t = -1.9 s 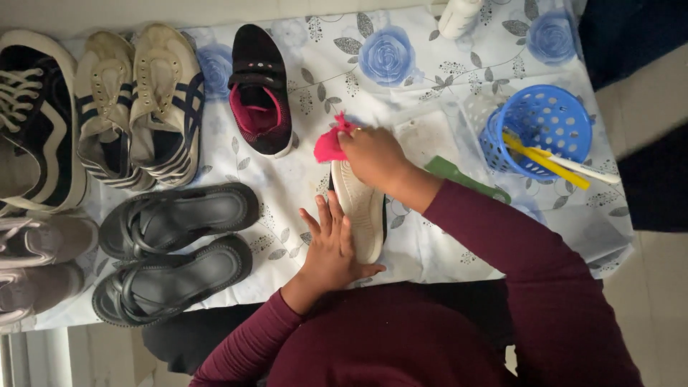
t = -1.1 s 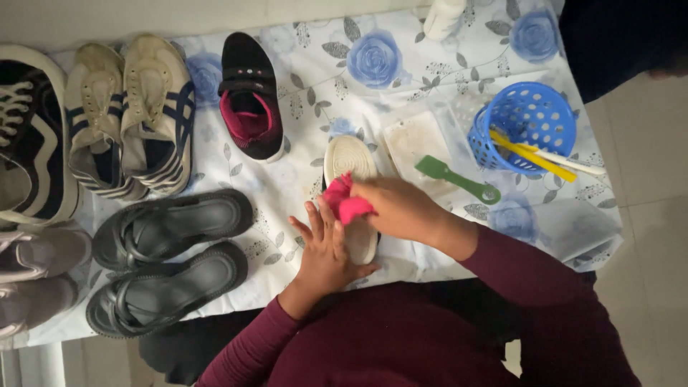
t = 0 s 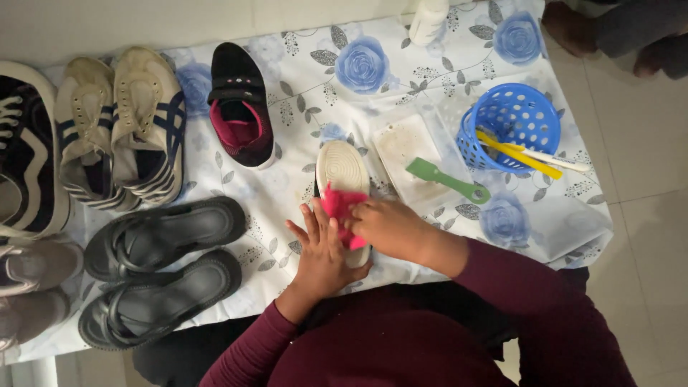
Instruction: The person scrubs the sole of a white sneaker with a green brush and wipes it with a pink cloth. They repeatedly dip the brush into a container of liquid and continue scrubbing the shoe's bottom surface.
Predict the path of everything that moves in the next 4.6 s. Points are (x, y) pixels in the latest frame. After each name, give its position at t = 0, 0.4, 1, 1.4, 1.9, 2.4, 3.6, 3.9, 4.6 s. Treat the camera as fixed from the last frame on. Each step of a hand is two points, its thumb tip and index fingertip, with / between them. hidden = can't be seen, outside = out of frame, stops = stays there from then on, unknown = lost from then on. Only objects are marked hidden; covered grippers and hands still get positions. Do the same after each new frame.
pink cloth: (344, 213) (324, 163) (376, 211) (386, 209) (402, 235) stops
green scrubbing brush: (447, 180) (447, 180) (447, 180) (447, 180) (439, 178) (424, 181) (422, 178) (416, 191) (428, 179)
left hand: (367, 261)/(333, 218) (370, 264)/(333, 218) (371, 267)/(350, 208) (380, 261)/(380, 218) (420, 240)/(417, 201) (415, 216)/(417, 196) (412, 219)/(386, 158) stops
right hand: (359, 225)/(358, 228) (328, 185)/(317, 176) (388, 232)/(388, 234) (390, 241)/(386, 232) (467, 208)/(449, 187) (453, 195)/(442, 178) (445, 208)/(437, 187) (440, 217)/(432, 199) (458, 194)/(441, 189)

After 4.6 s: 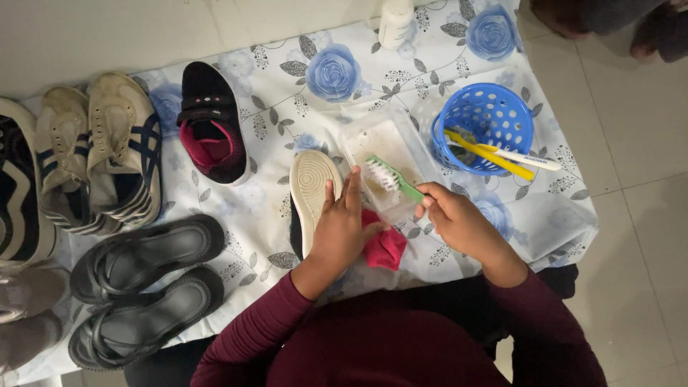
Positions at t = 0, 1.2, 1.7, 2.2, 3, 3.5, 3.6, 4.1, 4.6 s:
green scrubbing brush: (403, 185) (400, 175) (338, 178) (326, 168) (320, 160) (318, 167) (319, 159) (314, 163) (317, 156)
left hand: (390, 229)/(354, 169) (386, 233)/(351, 172) (357, 253)/(335, 210) stops
right hand: (429, 201)/(413, 196) (426, 204)/(408, 175) (362, 195)/(339, 172) (339, 175)/(332, 170) (334, 171)/(324, 165) (333, 176)/(324, 171) (334, 167)/(322, 163) (332, 170)/(318, 168) (335, 165)/(319, 157)

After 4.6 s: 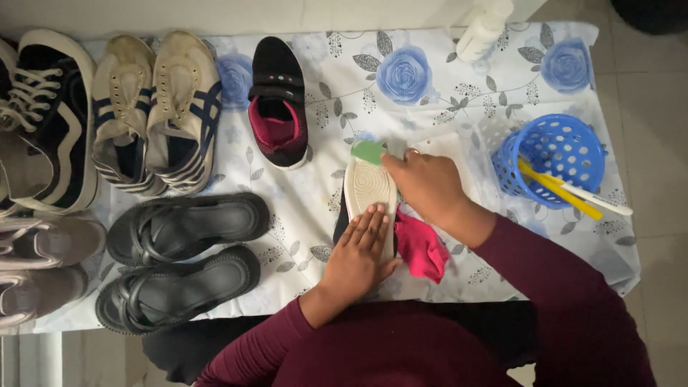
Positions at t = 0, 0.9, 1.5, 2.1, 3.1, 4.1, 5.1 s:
green scrubbing brush: (383, 158) (389, 164) (387, 164) (395, 174) (381, 188) (377, 194) (396, 176)
right hand: (402, 171)/(385, 160) (409, 176)/(392, 169) (407, 179)/(390, 171) (414, 190)/(398, 184) (403, 204)/(383, 188) (409, 202)/(371, 200) (434, 193)/(391, 182)

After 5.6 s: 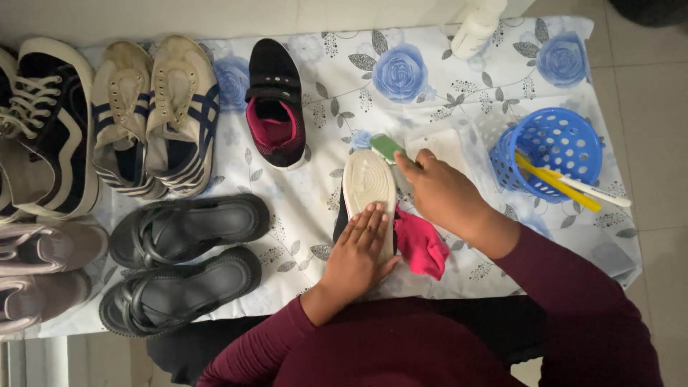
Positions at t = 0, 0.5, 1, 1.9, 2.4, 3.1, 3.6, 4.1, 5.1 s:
green scrubbing brush: (398, 157) (400, 201) (389, 168) (378, 159) (397, 203) (386, 207) (373, 170) (378, 163) (382, 201)
left hand: (403, 257)/(387, 216) (402, 256)/(387, 216) (402, 256)/(388, 218) (402, 255)/(388, 217) (403, 256)/(389, 219) (401, 255)/(389, 227) (399, 257)/(390, 234) stops
right hand: (421, 183)/(397, 160) (426, 226)/(409, 207) (406, 193)/(398, 178) (389, 175)/(388, 168) (411, 223)/(405, 207) (406, 227)/(387, 206) (385, 183)/(373, 174) (398, 180)/(375, 165) (405, 216)/(375, 200)

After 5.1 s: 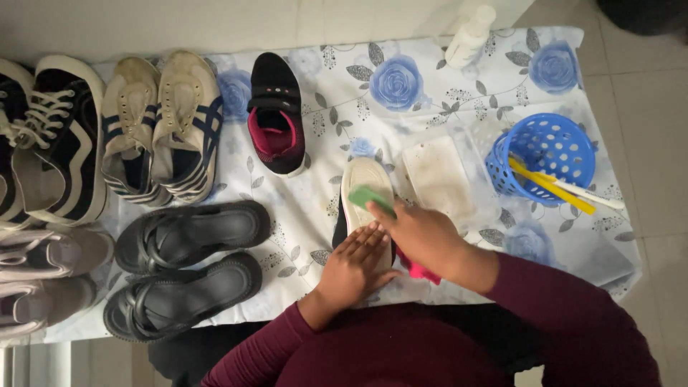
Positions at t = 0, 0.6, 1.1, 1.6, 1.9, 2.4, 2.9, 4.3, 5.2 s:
green scrubbing brush: (380, 205) (385, 212) (384, 207) (385, 201) (379, 202) (388, 215) (396, 224) (389, 211) (382, 220)
left hand: (402, 271)/(387, 238) (400, 269)/(387, 238) (403, 268)/(387, 240) (402, 268)/(387, 239) (401, 267)/(387, 238) (396, 270)/(385, 251) (396, 268)/(387, 253) stops
right hand: (402, 220)/(372, 205) (407, 229)/(382, 213) (404, 224)/(379, 209) (410, 221)/(381, 206) (398, 221)/(370, 201) (412, 241)/(383, 218) (426, 251)/(389, 223) (417, 231)/(385, 212) (411, 241)/(377, 220)

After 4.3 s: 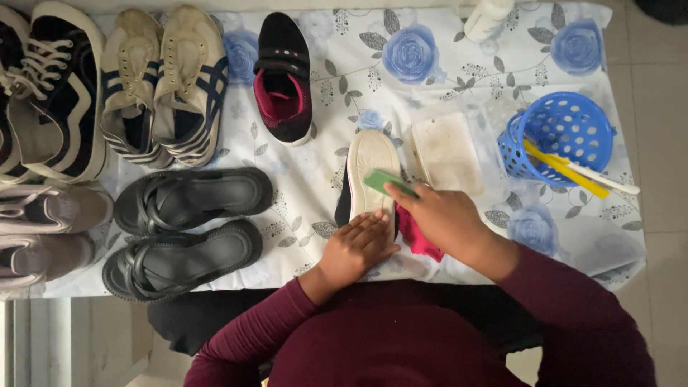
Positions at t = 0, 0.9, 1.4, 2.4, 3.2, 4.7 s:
green scrubbing brush: (394, 186) (387, 194) (386, 198) (397, 206) (394, 206) (384, 173)
left hand: (398, 245)/(389, 231) (397, 243)/(389, 231) (397, 242)/(387, 231) (404, 250)/(388, 232) (384, 262)/(385, 243) (383, 267)/(391, 240)
right hand: (422, 208)/(390, 187) (416, 217)/(382, 195) (417, 216)/(380, 195) (426, 230)/(393, 204) (427, 237)/(388, 208) (409, 197)/(375, 172)

